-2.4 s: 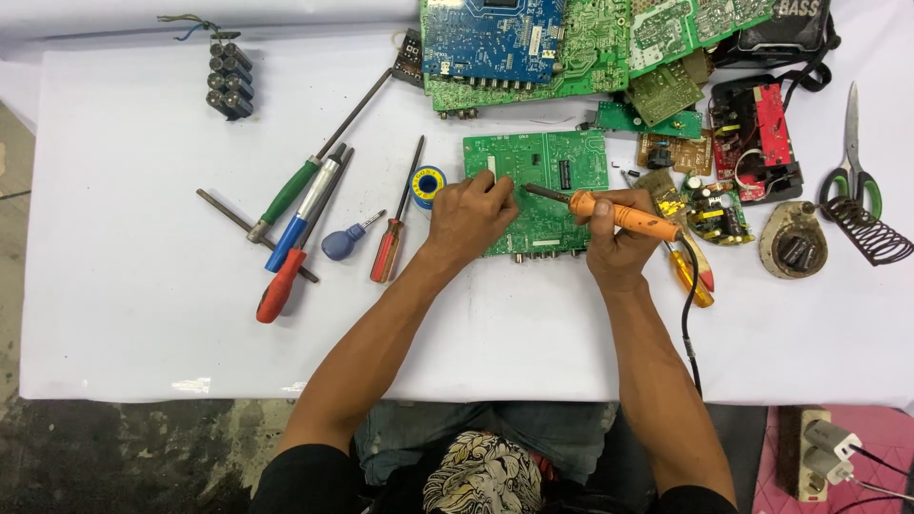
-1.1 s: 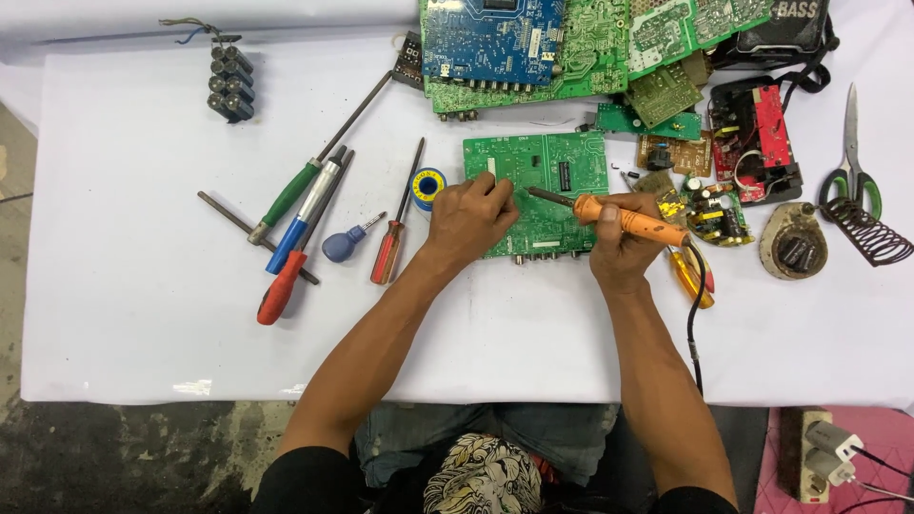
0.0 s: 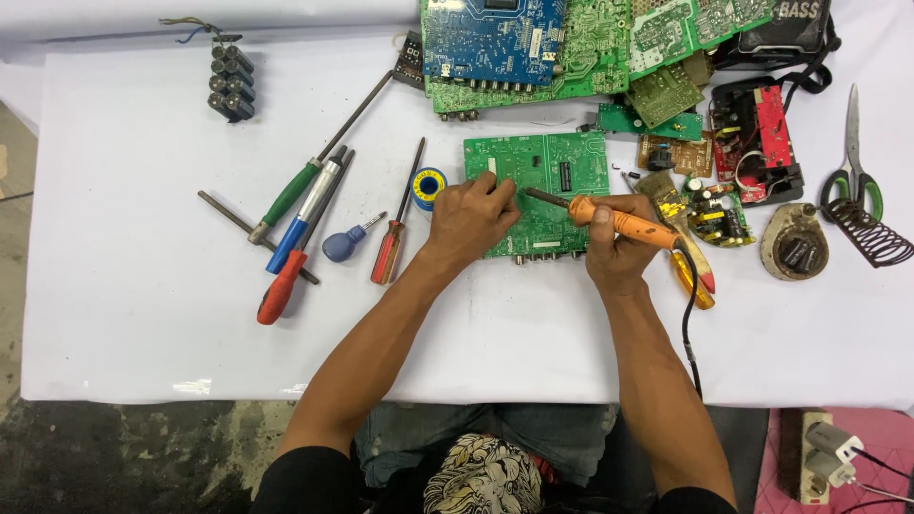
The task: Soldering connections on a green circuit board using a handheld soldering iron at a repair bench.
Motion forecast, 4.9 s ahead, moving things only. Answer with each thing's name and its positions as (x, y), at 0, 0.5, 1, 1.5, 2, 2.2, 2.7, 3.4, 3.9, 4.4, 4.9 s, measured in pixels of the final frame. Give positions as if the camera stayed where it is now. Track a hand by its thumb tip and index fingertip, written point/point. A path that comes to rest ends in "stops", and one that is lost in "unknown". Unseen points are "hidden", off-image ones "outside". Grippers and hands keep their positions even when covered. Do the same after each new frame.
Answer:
left hand: (505, 200)/(500, 206) (504, 199)/(499, 205) (504, 199)/(501, 205) (505, 200)/(501, 206) (506, 199)/(501, 205) (506, 198)/(501, 204) (505, 180)/(504, 180) (504, 185)/(502, 184) stops
right hand: (596, 206)/(588, 200) (599, 203)/(593, 199) (597, 203)/(590, 199) (602, 203)/(593, 197) (597, 201)/(589, 198) (598, 202)/(590, 198) (609, 194)/(607, 181) (598, 198)/(594, 190) (593, 198)/(589, 191) stops

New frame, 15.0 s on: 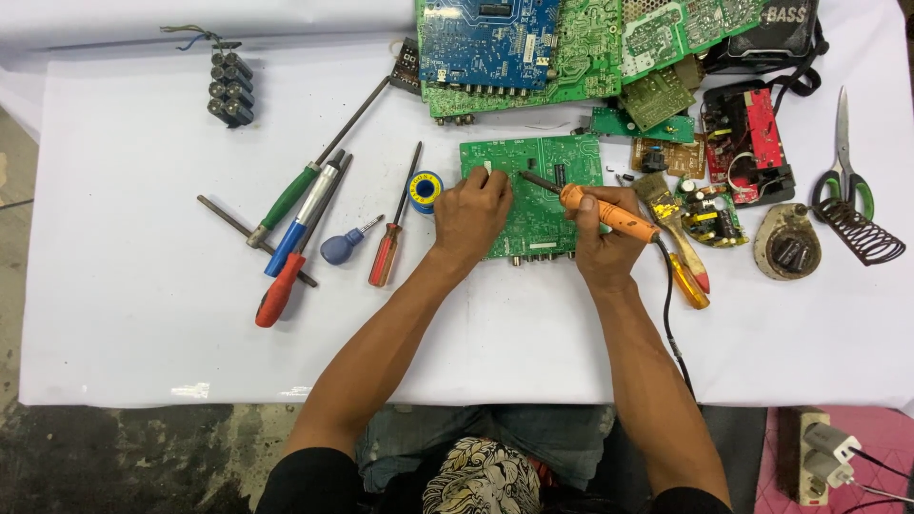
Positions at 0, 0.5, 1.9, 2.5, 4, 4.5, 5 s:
orange-handled soldering iron: (590, 206) (593, 204) (589, 216) (614, 194) (597, 204) stops
right hand: (588, 195)/(582, 191) (593, 194)/(587, 187) (579, 205)/(576, 200) (624, 193)/(613, 181) (598, 197)/(588, 191) stops

